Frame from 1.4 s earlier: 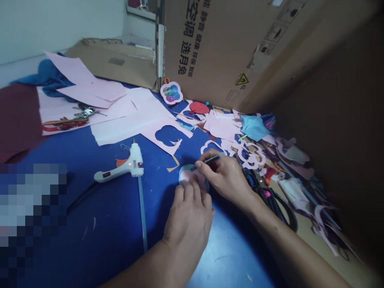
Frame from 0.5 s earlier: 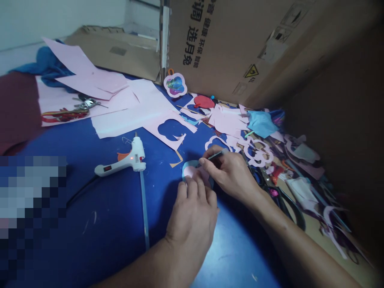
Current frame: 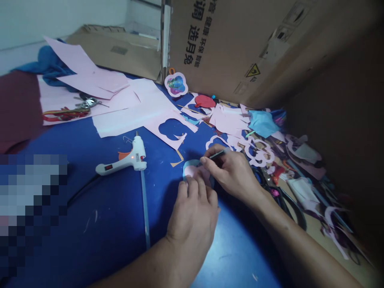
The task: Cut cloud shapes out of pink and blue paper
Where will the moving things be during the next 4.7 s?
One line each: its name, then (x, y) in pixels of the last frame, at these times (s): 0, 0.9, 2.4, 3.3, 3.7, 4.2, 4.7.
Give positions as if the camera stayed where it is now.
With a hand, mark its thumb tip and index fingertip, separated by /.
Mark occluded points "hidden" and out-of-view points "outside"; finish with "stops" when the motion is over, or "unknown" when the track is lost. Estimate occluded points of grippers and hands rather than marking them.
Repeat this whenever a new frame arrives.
right hand: (202, 159)/(203, 162) (201, 158)/(202, 162) (203, 159)/(205, 163) (202, 157)/(204, 161) (195, 160)/(196, 165) stops

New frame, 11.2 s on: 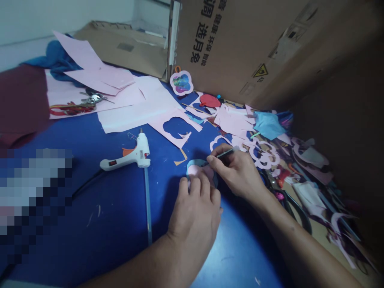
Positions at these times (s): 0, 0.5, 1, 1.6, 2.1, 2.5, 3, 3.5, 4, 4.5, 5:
thin green pencil: (222, 155) (223, 154) (226, 153) (228, 153) (224, 172) (222, 183) stops
left hand: (219, 205)/(211, 183) (219, 205)/(210, 184) (219, 206)/(211, 184) (219, 205)/(210, 185) (218, 204)/(211, 183) (223, 206)/(210, 178) (196, 186)/(200, 186) (182, 166)/(198, 178) (185, 165)/(198, 180) (193, 161)/(198, 165) (202, 176)/(200, 175)
right hand: (208, 157)/(210, 162) (210, 156)/(211, 161) (213, 156)/(215, 159) (216, 155)/(218, 159) (212, 167)/(206, 169) (212, 179)/(205, 176) (216, 179)/(207, 176) (216, 179)/(206, 175) (217, 180)/(207, 176) stops

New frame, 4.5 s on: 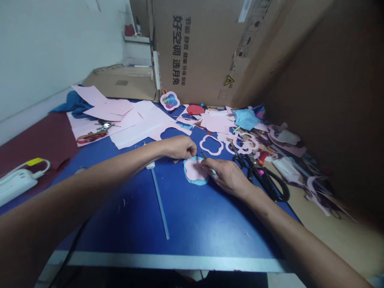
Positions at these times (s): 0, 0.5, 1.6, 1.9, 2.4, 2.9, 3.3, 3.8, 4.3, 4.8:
thin green pencil: (211, 168) (211, 169) (216, 169) (209, 154) (193, 151) stops
left hand: (188, 158)/(193, 161) (194, 166)/(194, 167) (209, 182)/(202, 168) (211, 183)/(202, 167) (212, 183)/(201, 169) stops
right hand: (209, 169)/(200, 167) (209, 169)/(202, 168) (206, 167)/(200, 166) (199, 154)/(198, 158) (184, 151)/(189, 156) (183, 153)/(189, 160) (184, 157)/(189, 164) (183, 158)/(188, 166) (183, 158)/(188, 167) (183, 156)/(188, 162)

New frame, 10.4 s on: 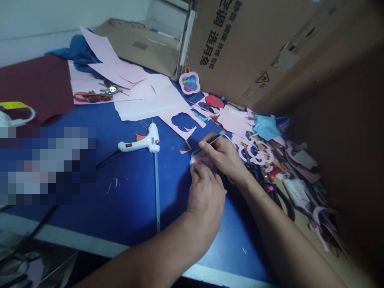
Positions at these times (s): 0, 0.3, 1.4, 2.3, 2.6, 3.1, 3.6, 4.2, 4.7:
right hand: (199, 142)/(202, 148) (196, 146)/(200, 157) (196, 148)/(199, 157) (193, 149)/(198, 161) (193, 148)/(198, 158) (196, 143)/(199, 151) (198, 142)/(201, 148) (201, 141)/(204, 147) (204, 141)/(205, 147)

